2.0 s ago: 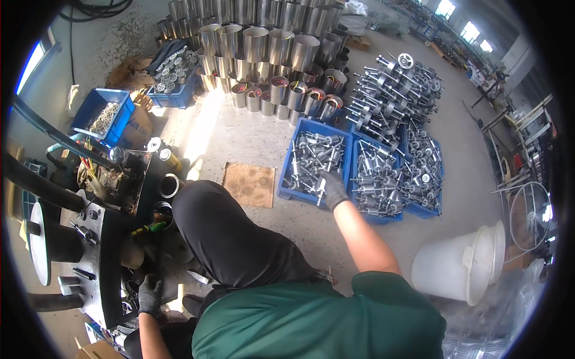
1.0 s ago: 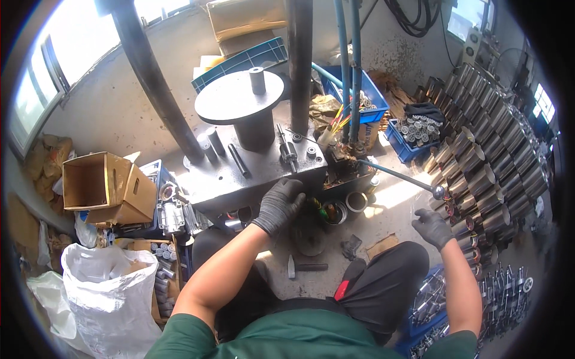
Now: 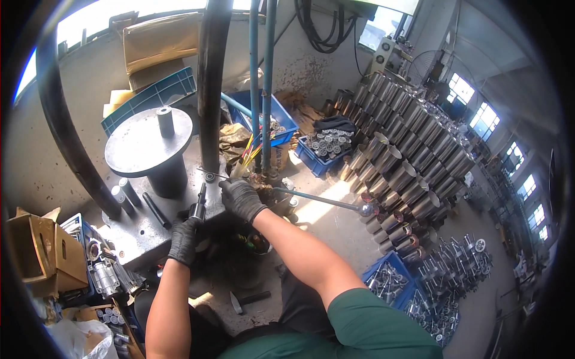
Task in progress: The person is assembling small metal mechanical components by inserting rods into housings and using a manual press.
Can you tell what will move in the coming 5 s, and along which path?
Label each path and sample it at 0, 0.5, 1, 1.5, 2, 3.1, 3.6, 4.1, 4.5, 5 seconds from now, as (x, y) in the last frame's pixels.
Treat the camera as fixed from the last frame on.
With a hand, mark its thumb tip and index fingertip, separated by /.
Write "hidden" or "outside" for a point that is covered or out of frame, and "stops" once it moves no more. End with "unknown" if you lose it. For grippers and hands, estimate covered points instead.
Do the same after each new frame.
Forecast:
steel rotor shaft: (198, 210) (226, 237) (226, 238) (220, 240) (218, 258) (201, 256) (200, 253) (206, 252) (213, 253) (189, 244)
dark metal sleeve tube: (156, 210) (156, 210) (156, 210) (156, 210) (156, 210) (156, 210) (154, 209) (160, 213) (173, 209) (139, 208)
small ball bearing: (230, 190) (230, 190) (239, 191) (242, 198) (254, 230) (171, 238) (179, 232) (185, 233) (195, 230) (169, 228)
small ball bearing: (228, 192) (228, 192) (228, 192) (228, 192) (228, 192) (228, 192) (229, 188) (231, 185) (232, 182) (233, 217)
left hand: (198, 221)/(194, 211) (221, 241)/(224, 231) (223, 241)/(222, 231) (220, 240)/(215, 234) (219, 264)/(214, 251) (206, 253)/(214, 246) (209, 243)/(211, 244) (220, 240)/(220, 242) (226, 249)/(217, 238) (203, 238)/(194, 227)
right hand: (223, 193)/(222, 186) (229, 191)/(226, 181) (240, 193)/(233, 183) (243, 203)/(238, 190) (261, 240)/(250, 226) (236, 203)/(231, 197) (192, 213)/(179, 207) (183, 224)/(174, 220) (229, 189)/(229, 180) (233, 219)/(230, 212)

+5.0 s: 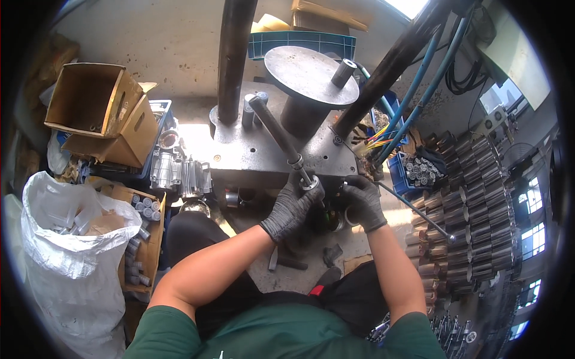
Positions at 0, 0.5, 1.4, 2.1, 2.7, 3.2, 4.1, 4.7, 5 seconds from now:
steel rotor shaft: (311, 187) (308, 184) (340, 28) (342, 37) (353, 42) (355, 42) (349, 40) stops
dark metal sleeve tube: (273, 127) (248, 125) outside outside outside outside outside stops
press lever with ball knob: (416, 211) (416, 211) (416, 211) (416, 211) (418, 211) (401, 226) (406, 218) (411, 224) (423, 204)
small ball bearing: (296, 162) (280, 153) outside (349, 7) (362, 17) (366, 16) (360, 15) stops
small ball bearing: (344, 186) (327, 202) (339, 47) (334, 60) hidden hidden hidden hidden hidden
left hand: (321, 189)/(314, 174) (316, 183)/(304, 164) (353, 30)/(346, 18) (354, 41)/(345, 32) (363, 48)/(350, 34) (368, 49)/(355, 34) (361, 47)/(348, 31) (366, 50)/(350, 34) (369, 43)/(349, 33)
right hand: (345, 188)/(343, 180) (335, 205)/(328, 195) (335, 219)/(326, 212) (343, 237)/(339, 224) (425, 231)/(425, 221) (401, 266)/(402, 264) (413, 252)/(409, 243) (415, 253)/(411, 245) (444, 200)/(446, 190)

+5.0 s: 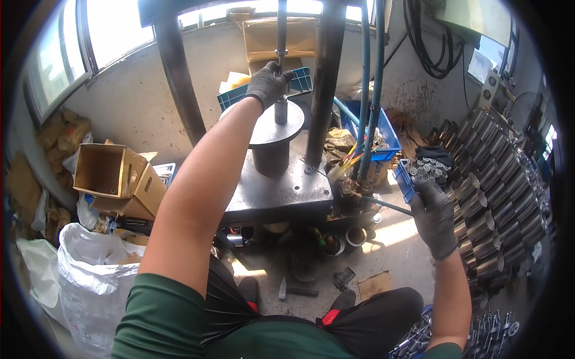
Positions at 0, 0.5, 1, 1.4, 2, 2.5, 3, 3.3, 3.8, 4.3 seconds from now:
steel rotor shaft: (281, 79) (281, 79) (284, 79) (285, 79) (280, 79) (282, 82) (308, 137) (302, 245) (290, 213) (309, 272)
dark metal sleeve tube: (281, 25) (281, 26) (285, 26) (286, 27) (280, 28) (281, 29) (333, 77) (269, 188) (256, 175) (259, 181)
press lever with ball knob: (397, 208) (388, 210) (392, 228) (392, 231) (395, 190) (395, 175) (397, 178) (396, 200) (397, 211) (397, 211)
small ball bearing: (281, 53) (280, 53) (284, 54) (285, 54) (280, 54) (282, 57) (318, 113) (284, 218) (266, 190) (301, 239)
small ball bearing: hidden hidden hidden hidden hidden hidden hidden hidden (284, 222) (302, 287)
left hand: (295, 74)/(281, 71) (291, 75)/(278, 71) (295, 75)/(281, 72) (296, 75)/(282, 71) (291, 74)/(277, 70) (295, 87)/(283, 73) (318, 142)/(320, 119) (301, 249)/(299, 229) (279, 199)/(279, 202) (305, 263)/(305, 257)
right hand: (416, 197)/(416, 185) (406, 217)/(401, 204) (398, 259)/(395, 252) (397, 269)/(396, 262) (418, 150)/(418, 135) (401, 112)/(412, 122) (413, 130)/(421, 119) (423, 172)/(426, 159) (424, 211)/(431, 193) (344, 270)/(335, 267)

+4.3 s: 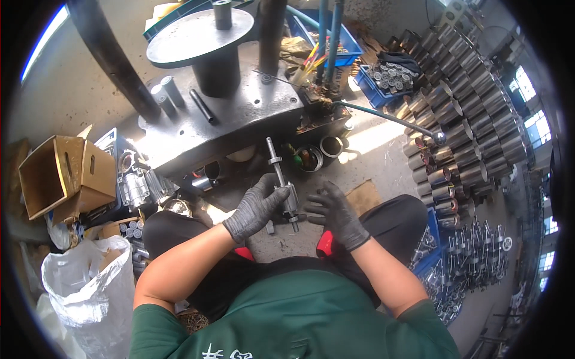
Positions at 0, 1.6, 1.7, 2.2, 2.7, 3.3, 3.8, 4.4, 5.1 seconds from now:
steel rotor shaft: (287, 196) (452, 227) (452, 227) (452, 227) (452, 227) (452, 227) (452, 227) (452, 227) hidden
left hand: (289, 189)/(285, 181) (214, 213)/(218, 202) (222, 211)/(225, 201) (224, 206)/(223, 198) (224, 198)/(227, 194) (310, 165)/(314, 166) (307, 182)/(308, 184) (278, 163)/(287, 166) (265, 181)/(265, 171)
right hand: (333, 186)/(319, 185) (408, 221)/(411, 220) (401, 228)/(403, 226) (382, 251)/(383, 248) (378, 266)/(383, 261) (333, 326)/(332, 325) outside (351, 313)/(342, 317) (407, 208)/(412, 202)

